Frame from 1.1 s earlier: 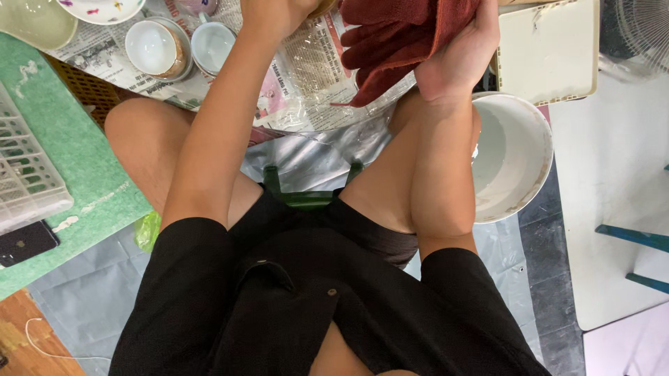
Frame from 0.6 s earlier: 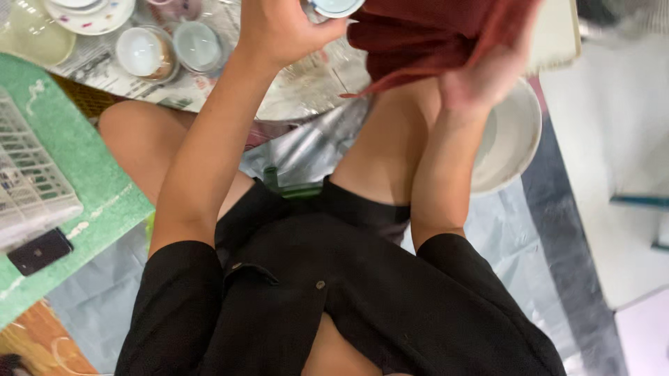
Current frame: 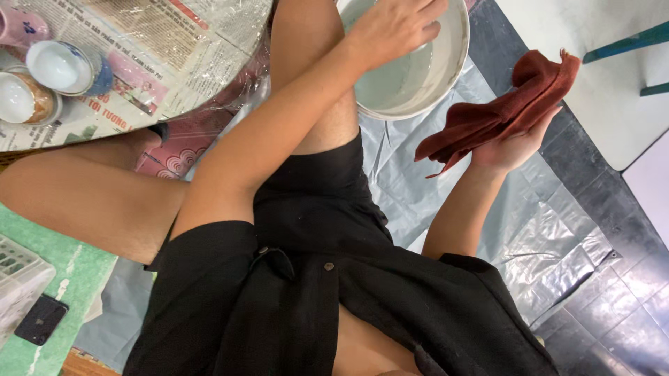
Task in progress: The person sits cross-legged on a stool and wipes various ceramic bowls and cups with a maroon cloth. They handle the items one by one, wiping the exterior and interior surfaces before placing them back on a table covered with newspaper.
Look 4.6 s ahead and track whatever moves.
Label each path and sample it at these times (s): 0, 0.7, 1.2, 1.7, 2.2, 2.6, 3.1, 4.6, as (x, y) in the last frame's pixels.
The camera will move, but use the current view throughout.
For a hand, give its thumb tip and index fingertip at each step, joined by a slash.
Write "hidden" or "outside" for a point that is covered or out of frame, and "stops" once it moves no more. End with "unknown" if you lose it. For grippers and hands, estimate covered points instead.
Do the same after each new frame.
maroon cloth: (502, 110) (187, 70) (119, 117) (198, 112) (169, 101) (192, 104) (166, 53) (212, 57)
white cup with blue stripes: hidden hidden (52, 109) (109, 100) (156, 75) (142, 121) (137, 98) (155, 98)
left hand: (421, 31)/(420, 26) (251, 101)/(230, 28) (104, 102)/(88, 82) (113, 101)/(99, 77) (122, 78)/(165, 83) (154, 120)/(121, 91) (88, 98)/(133, 77) (174, 98)/(122, 77)
right hand: (562, 107)/(564, 65) (228, 109)/(195, 80) (160, 124)/(108, 90) (198, 86)/(179, 95) (195, 122)/(171, 116) (213, 99)/(169, 104) (188, 70)/(159, 54) (194, 76)/(180, 58)

